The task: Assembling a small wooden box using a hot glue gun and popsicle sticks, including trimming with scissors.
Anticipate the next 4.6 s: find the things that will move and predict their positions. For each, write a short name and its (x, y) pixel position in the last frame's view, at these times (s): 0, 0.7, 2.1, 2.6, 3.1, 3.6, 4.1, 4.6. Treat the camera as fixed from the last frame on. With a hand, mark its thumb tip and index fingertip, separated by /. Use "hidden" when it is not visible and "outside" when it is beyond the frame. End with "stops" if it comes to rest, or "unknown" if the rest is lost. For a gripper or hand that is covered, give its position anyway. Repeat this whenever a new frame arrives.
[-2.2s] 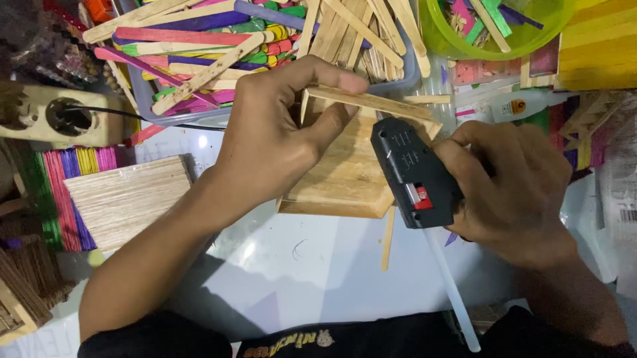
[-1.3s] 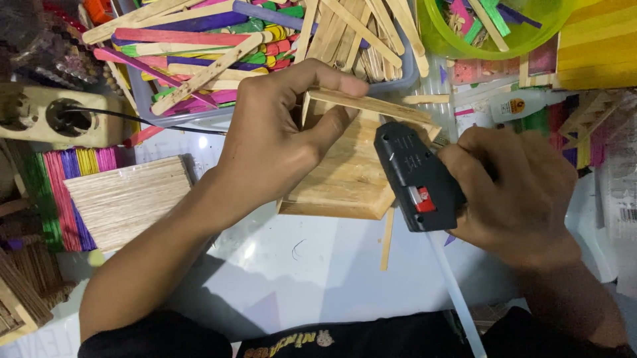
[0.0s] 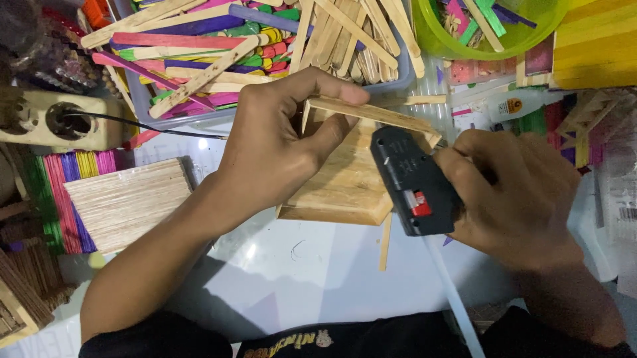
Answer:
black hot glue gun: (417, 184) (421, 188) (434, 191) (430, 192) (423, 190) (423, 193) (421, 192) (429, 188)
right hand: (438, 176)/(445, 156) (420, 183)/(446, 163) (432, 184)/(461, 169) (425, 194)/(455, 169) (437, 173)/(454, 167) (444, 178)/(452, 164) (443, 180)/(448, 162) (430, 182)/(452, 160)

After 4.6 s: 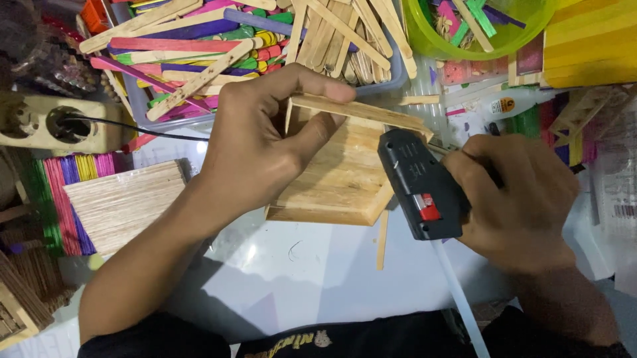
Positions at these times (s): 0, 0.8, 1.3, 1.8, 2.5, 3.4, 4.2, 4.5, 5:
black hot glue gun: (424, 187) (409, 192) (408, 190) (403, 189) (425, 187) (416, 191) (420, 190) (413, 192) (407, 196)
small wooden popsicle-stick box: (338, 163) (341, 166) (343, 168) (345, 169) (339, 162) (339, 161) (341, 164) (346, 171) (347, 175)
left hand: (333, 116)/(350, 97) (337, 120)/(355, 104) (338, 123)/(358, 107) (341, 126)/(360, 110) (332, 115)/(348, 96) (335, 115)/(348, 95) (335, 118)/(352, 99) (343, 128)/(362, 113) (344, 133)/(365, 119)
right hand: (424, 181)/(446, 159) (434, 167)/(435, 162) (441, 165)/(436, 160) (431, 165)/(431, 158) (423, 178)/(449, 163) (430, 173)/(442, 161) (425, 172)/(444, 157) (439, 170)/(438, 162) (429, 172)/(432, 164)

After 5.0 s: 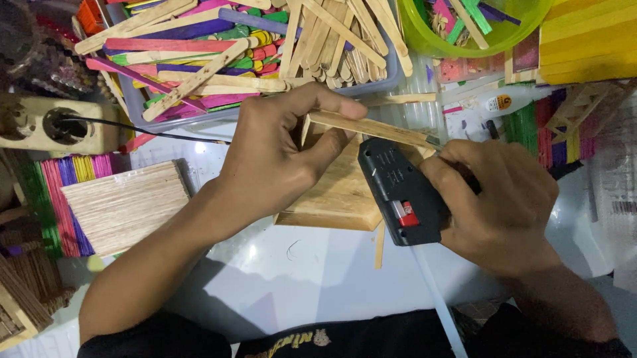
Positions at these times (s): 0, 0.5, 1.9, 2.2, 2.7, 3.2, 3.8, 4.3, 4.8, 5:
black hot glue gun: (403, 194) (413, 192) (421, 190) (419, 190) (406, 198) stops
small wooden popsicle-stick box: (342, 174) (340, 168) (333, 159) (335, 162) (342, 174) stops
left hand: (339, 132)/(360, 118) (335, 124)/(352, 108) (326, 114)/(339, 93) (324, 118)/(342, 98) (338, 131)/(358, 117) (335, 132)/(358, 115) (338, 131)/(357, 118) (339, 130)/(358, 117) (336, 129)/(355, 113) (336, 126)/(355, 110)
right hand: (425, 170)/(428, 162) (423, 176)/(439, 156) (424, 181)/(445, 157) (426, 181)/(444, 155) (437, 173)/(432, 166) (411, 183)/(432, 164) (440, 175)/(432, 162) (452, 182)/(423, 157) (446, 184)/(423, 157) (458, 192)/(428, 157)

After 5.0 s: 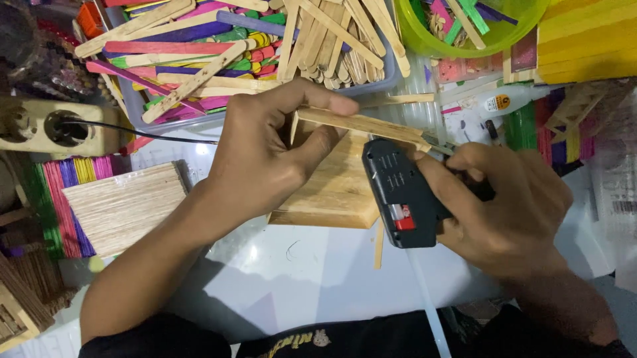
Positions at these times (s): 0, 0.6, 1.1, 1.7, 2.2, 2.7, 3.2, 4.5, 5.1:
black hot glue gun: (403, 195) (401, 197) (417, 194) (416, 193) (412, 195) stops
left hand: (333, 127)/(352, 111) (334, 128)/(352, 112) (324, 119)/(341, 102) (325, 117)/(339, 101) (322, 120)/(341, 102) (326, 125)/(347, 108) (325, 124)/(345, 107) (328, 123)/(344, 107) (330, 123)/(347, 110)
right hand: (456, 192)/(426, 157) (439, 185)/(432, 185) (440, 191)/(446, 188) (449, 190)/(448, 188) (435, 183)/(444, 188) (442, 177)/(444, 185) (435, 188)/(445, 184) (441, 195)/(442, 182) (447, 179)/(446, 186)

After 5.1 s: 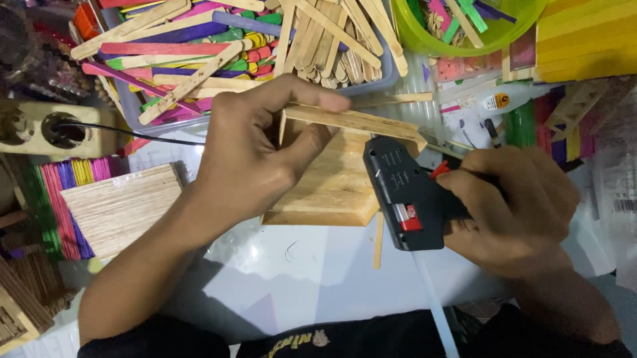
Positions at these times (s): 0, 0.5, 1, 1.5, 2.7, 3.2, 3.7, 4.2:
black hot glue gun: (409, 196) (408, 202) (410, 197) (560, 221) (492, 220) (383, 239) (375, 254) (375, 254)
small wooden popsicle-stick box: (333, 167) (337, 173) (337, 169) (333, 161) (239, 102) (263, 117) (329, 156) (361, 182)
left hand: (325, 124)/(343, 110) (328, 132)/(348, 116) (327, 126)/(345, 111) (318, 113)/(330, 95) (182, 32)/(167, 3) (218, 55)/(211, 24) (296, 101)/(303, 78) (348, 134)/(358, 119)
right hand: (445, 179)/(444, 186) (438, 190)/(439, 187) (433, 190)/(440, 182) (479, 204)/(516, 158) (444, 215)/(443, 181) (385, 230)/(361, 199) (420, 214)/(436, 134) (438, 157)/(423, 129)

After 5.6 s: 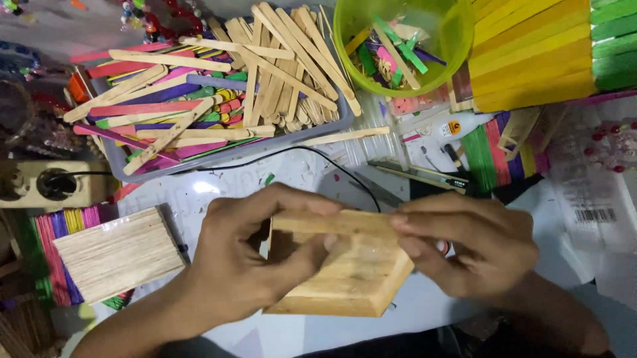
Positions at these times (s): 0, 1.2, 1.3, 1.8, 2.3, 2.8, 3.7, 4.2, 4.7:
small wooden popsicle-stick box: (336, 263) (327, 218) (328, 219) (328, 217) (330, 215) stops
left hand: (332, 237)/(333, 211) (321, 173)/(322, 161) (319, 173)/(320, 161) (317, 176)/(319, 164) (317, 180)/(321, 163) (314, 181)/(324, 167) (316, 175)/(325, 162) (309, 174)/(319, 160) (311, 174)/(319, 159)
right hand: (403, 236)/(398, 220) (524, 186)/(504, 175) (469, 176)/(444, 161) (391, 191)/(380, 164) (388, 185)/(378, 164) (383, 182)/(375, 171) (380, 177)/(374, 162) (380, 185)/(380, 160) (386, 179)/(380, 163)

